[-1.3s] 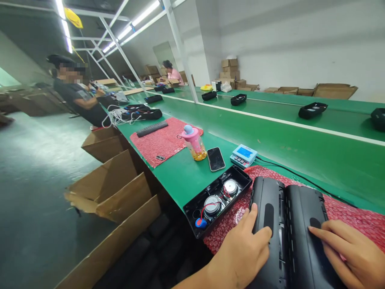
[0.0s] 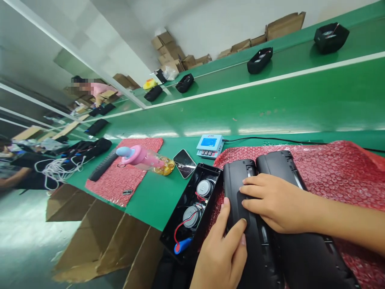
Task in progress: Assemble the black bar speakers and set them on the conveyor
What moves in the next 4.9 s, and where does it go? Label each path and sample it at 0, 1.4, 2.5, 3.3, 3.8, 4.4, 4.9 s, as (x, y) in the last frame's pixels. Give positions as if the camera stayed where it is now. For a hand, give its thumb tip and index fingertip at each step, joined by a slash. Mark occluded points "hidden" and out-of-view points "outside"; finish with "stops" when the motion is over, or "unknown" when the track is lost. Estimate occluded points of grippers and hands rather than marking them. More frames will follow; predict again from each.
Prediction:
left hand: (234, 238)/(243, 222) (235, 237)/(243, 222) (235, 239)/(243, 224) (235, 238)/(243, 222) (232, 239)/(243, 223) (233, 239)/(242, 215) (237, 232)/(243, 212)
right hand: (256, 210)/(247, 211) (257, 210)/(249, 212) (258, 209)/(249, 211) (257, 209)/(247, 210) (256, 209)/(246, 209) (257, 206)/(241, 204) (255, 209)/(242, 200)

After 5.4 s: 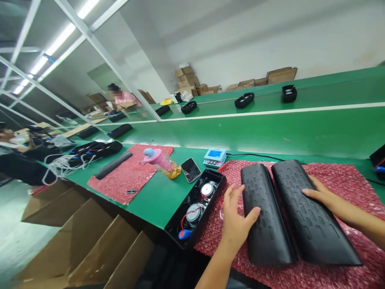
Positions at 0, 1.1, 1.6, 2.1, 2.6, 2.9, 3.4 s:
black bar speaker: (265, 213) (203, 153) (238, 113) (261, 128) (265, 131) stops
black bar speaker: (308, 210) hidden (317, 105) (308, 115) (302, 123) (305, 128) hidden
left hand: (255, 209)/(244, 189) (234, 187)/(182, 163) (238, 111)/(229, 105) (259, 120)/(258, 122) (248, 110)/(244, 109) (170, 123)/(178, 133) (142, 285)/(146, 285)

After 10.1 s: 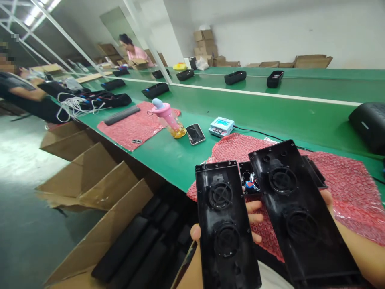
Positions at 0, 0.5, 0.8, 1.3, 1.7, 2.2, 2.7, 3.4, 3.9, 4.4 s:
black speaker cover shell: (220, 216) (218, 211) (219, 213) (220, 213) (220, 212) (220, 211) (220, 211) (221, 211) (222, 207) (223, 204)
black speaker cover shell: (281, 197) (272, 181) (268, 174) (267, 173) (266, 174) (265, 174) (276, 173) (274, 174) (281, 179) (281, 183)

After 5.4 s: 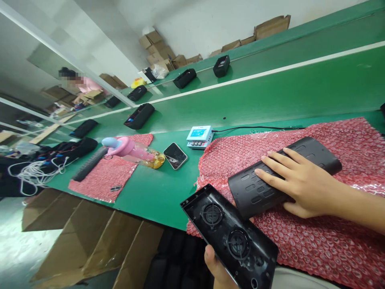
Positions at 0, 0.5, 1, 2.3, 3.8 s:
left hand: (208, 243)/(228, 224) (209, 244)/(226, 226) (209, 243)/(230, 223) (207, 243)/(221, 230) (207, 243)/(221, 220)

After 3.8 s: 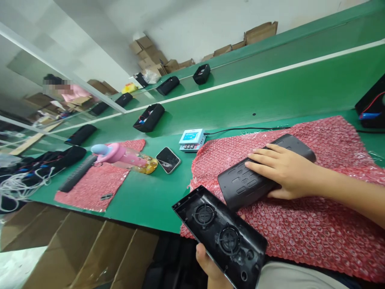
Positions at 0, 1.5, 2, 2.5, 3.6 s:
right hand: (269, 191)/(246, 167) (285, 179)/(256, 161) (285, 179)/(257, 161) (283, 180)/(257, 163) (274, 186)/(256, 163)

